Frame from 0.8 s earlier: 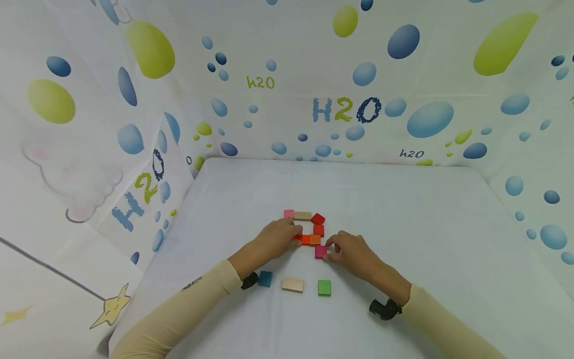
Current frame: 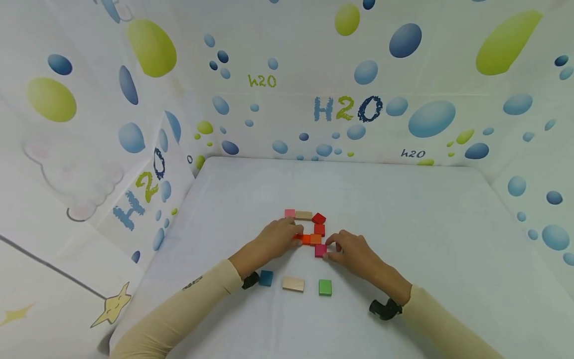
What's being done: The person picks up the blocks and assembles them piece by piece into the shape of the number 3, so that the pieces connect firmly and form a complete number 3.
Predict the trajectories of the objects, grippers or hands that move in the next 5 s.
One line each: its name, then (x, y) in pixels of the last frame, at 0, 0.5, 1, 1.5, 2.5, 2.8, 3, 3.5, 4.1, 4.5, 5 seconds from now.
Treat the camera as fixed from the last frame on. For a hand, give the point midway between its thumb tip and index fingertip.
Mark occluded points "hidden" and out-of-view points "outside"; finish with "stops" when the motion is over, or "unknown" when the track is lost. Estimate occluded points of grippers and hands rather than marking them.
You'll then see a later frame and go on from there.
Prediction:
green square block: (325, 287) (325, 287) (325, 287) (325, 287) (323, 279) (322, 273) (321, 270) (321, 266) stops
right hand: (320, 251) (320, 252) (320, 251) (320, 272) (321, 282) (320, 276) (319, 274) (318, 271) stops

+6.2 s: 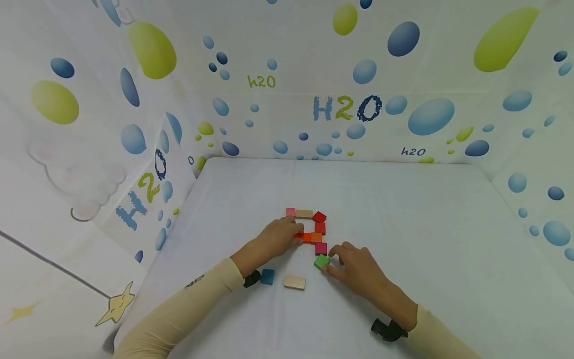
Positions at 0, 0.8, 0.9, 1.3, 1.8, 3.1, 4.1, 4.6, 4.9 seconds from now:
plain wooden rectangular block: (295, 282) (295, 282) (295, 282) (296, 279) (299, 272) (302, 267) stops
right hand: (319, 265) (296, 286) (296, 286) (296, 283) (299, 276) (302, 272) stops

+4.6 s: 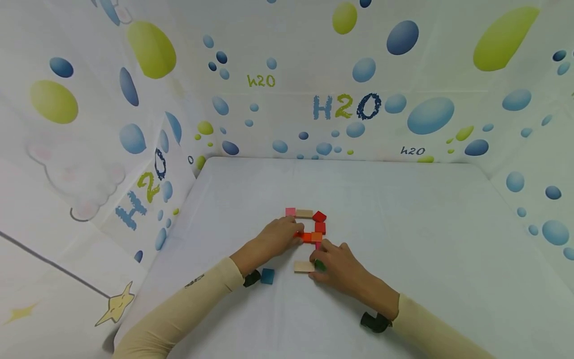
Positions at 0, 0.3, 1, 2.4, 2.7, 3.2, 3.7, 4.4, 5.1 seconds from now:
blue square block: (267, 275) (267, 275) (267, 275) (279, 268) (284, 265) stops
right hand: (303, 272) (299, 270) (271, 277) (274, 270) (278, 267) (281, 268) (283, 268) (284, 269) (299, 263)

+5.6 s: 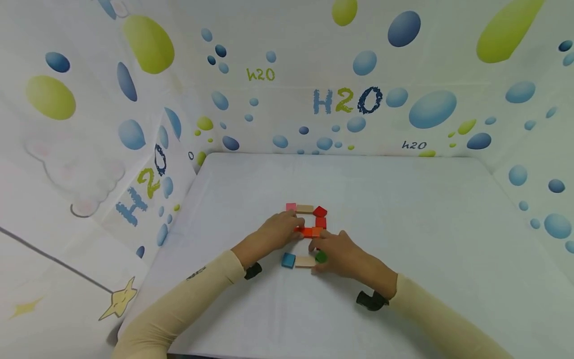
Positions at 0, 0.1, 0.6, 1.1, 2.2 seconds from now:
right hand: (304, 264) (300, 264) (288, 264) stops

